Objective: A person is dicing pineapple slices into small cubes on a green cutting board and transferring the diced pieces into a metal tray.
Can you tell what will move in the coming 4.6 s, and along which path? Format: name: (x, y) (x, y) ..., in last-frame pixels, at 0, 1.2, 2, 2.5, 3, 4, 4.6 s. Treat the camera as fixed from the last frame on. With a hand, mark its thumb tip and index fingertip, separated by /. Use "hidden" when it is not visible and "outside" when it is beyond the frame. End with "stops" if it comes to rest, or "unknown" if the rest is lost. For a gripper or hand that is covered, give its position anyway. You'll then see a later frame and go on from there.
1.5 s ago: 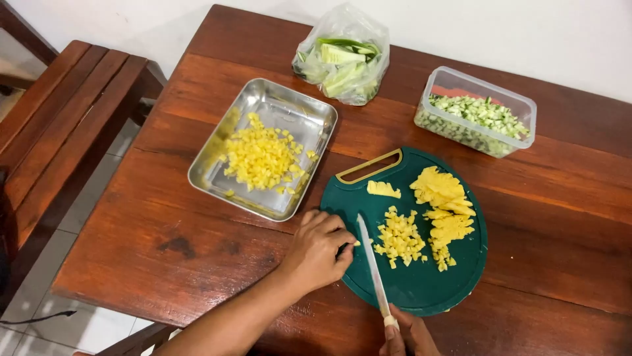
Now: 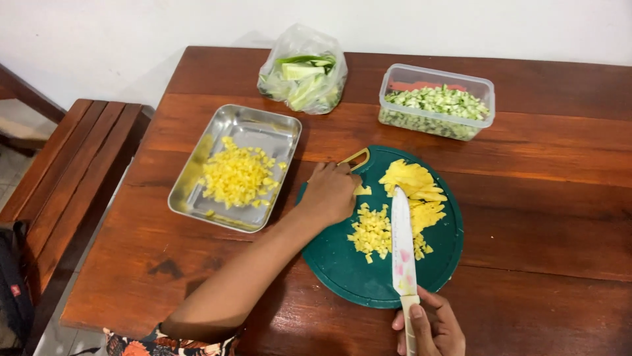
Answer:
small pineapple slice: (362, 190) (331, 233) (330, 227) (330, 227) (339, 215) stops
left hand: (351, 195)/(357, 186) (319, 245)/(334, 220) (308, 243)/(312, 228) (321, 254)/(323, 242) (325, 219)/(328, 212) (321, 247)/(325, 245) (311, 250)/(322, 245)
right hand: (414, 304)/(412, 289) (409, 303)/(411, 288) (407, 303)/(411, 289) (406, 302)/(406, 288) (404, 302)/(407, 288) (402, 303)/(404, 288) (398, 305)/(401, 288)

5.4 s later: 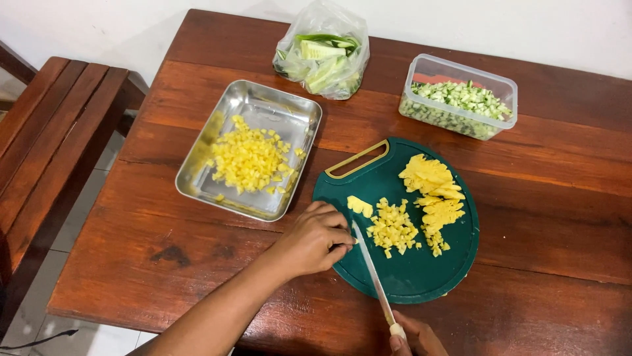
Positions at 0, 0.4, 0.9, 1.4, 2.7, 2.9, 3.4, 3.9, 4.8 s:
kitchen knife with cream handle: (380, 292) (376, 293) (372, 280) (379, 285) (382, 286) (380, 284) (377, 288) (371, 291) (402, 293)
left hand: (351, 247)/(352, 247) (352, 246)/(351, 249) (352, 248)/(352, 251) (342, 239)/(347, 243) (338, 237)/(344, 237) (348, 240)/(343, 237) (334, 235)/(337, 235) (334, 234)/(338, 234) (355, 230)/(355, 214)
right hand: (390, 332)/(394, 316) (380, 334)/(380, 314) (380, 313)/(379, 297) (388, 327)/(392, 308) (391, 326)/(395, 308) (392, 325)/(394, 304) (387, 328)/(388, 307) (382, 330)/(383, 309) (407, 331)/(408, 311)

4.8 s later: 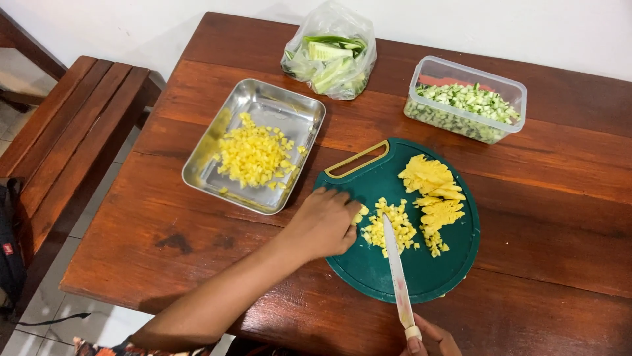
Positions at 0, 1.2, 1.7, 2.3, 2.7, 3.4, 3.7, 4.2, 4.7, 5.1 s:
kitchen knife with cream handle: (402, 295) (379, 278) (378, 280) (366, 250) (376, 280) (366, 269) (375, 267) (371, 277) (368, 268) (362, 249)
small pineapple slice: (359, 214) (352, 229) (354, 229) (353, 232) (353, 233) (354, 226) (352, 229) stops
left hand: (353, 227)/(354, 211) (354, 243)/(348, 226) (354, 240)/(350, 228) (355, 240)/(352, 230) (354, 239)/(352, 229) (349, 239)/(346, 233) stops
right hand: (404, 333)/(407, 313) (386, 315)/(391, 292) (387, 319)/(391, 294) (375, 276)/(369, 269) (384, 309)/(382, 299) (367, 305)/(373, 286) (381, 298)/(380, 284) (379, 309)/(379, 294) (376, 296)/(372, 287) (374, 270)/(369, 266)

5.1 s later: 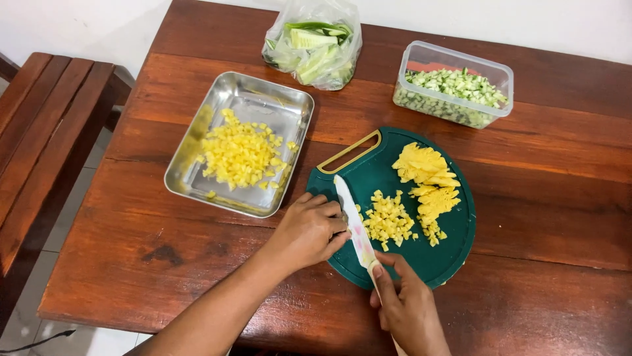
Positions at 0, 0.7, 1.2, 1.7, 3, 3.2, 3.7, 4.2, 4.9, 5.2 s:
kitchen knife with cream handle: (362, 245) (368, 262) (406, 249) (402, 249) (404, 248) (404, 247) (399, 251) (364, 266) (366, 263) (363, 268)
left hand: (349, 233)/(341, 228) (351, 237)/(343, 229) (358, 239)/(346, 226) (359, 239)/(352, 225) (337, 237)/(352, 237) (339, 237)/(352, 235) (334, 231)/(330, 234) (339, 227)/(336, 228) stops
right hand: (376, 266)/(370, 261) (377, 291)/(373, 276) (419, 282)/(411, 265) (414, 281)/(405, 264) (415, 281)/(408, 264) (416, 280)/(410, 266) (406, 283)/(405, 268) (374, 297)/(372, 281) (374, 289)/(372, 276) (371, 298)/(373, 281)

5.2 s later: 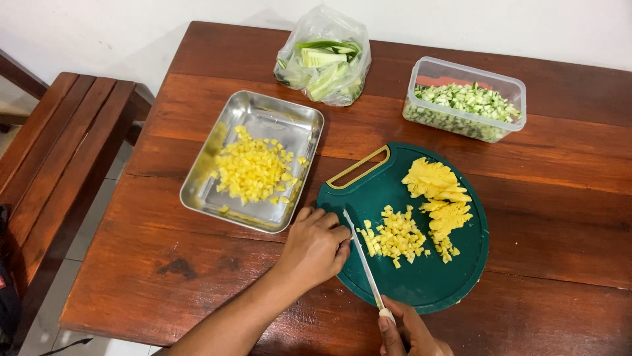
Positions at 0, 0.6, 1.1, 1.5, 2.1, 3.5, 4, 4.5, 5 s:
kitchen knife with cream handle: (373, 284) (376, 280) (370, 277) (374, 282) (375, 277) (366, 281) (367, 286) (369, 281) (433, 271)
left hand: (345, 241)/(345, 242) (346, 242)/(343, 244) (346, 243)/(343, 243) (347, 243)/(344, 242) (341, 247)/(342, 243) (343, 245)/(342, 244) (340, 240)/(336, 244) (346, 243)/(340, 244) (369, 250)/(367, 241)
right hand: (381, 316)/(383, 298) (382, 311)/(382, 295) (379, 304)/(377, 293) (380, 315)/(385, 297) (381, 304)/(382, 293) (375, 308)/(373, 300) (374, 318)/(377, 302) (379, 308)/(377, 300) (442, 300)/(437, 288)

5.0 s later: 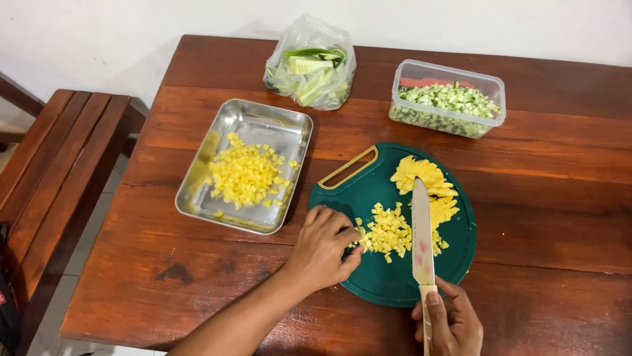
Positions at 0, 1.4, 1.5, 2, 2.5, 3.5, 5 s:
kitchen knife with cream handle: (424, 264) (419, 264) (419, 265) (417, 263) (400, 270) (371, 281) (365, 276)
left hand: (360, 246)/(359, 238) (357, 260)/(357, 253) (358, 259)/(358, 253) (359, 249)/(358, 246) (329, 213)/(328, 208) (342, 239)/(343, 237) (340, 238)/(344, 240)

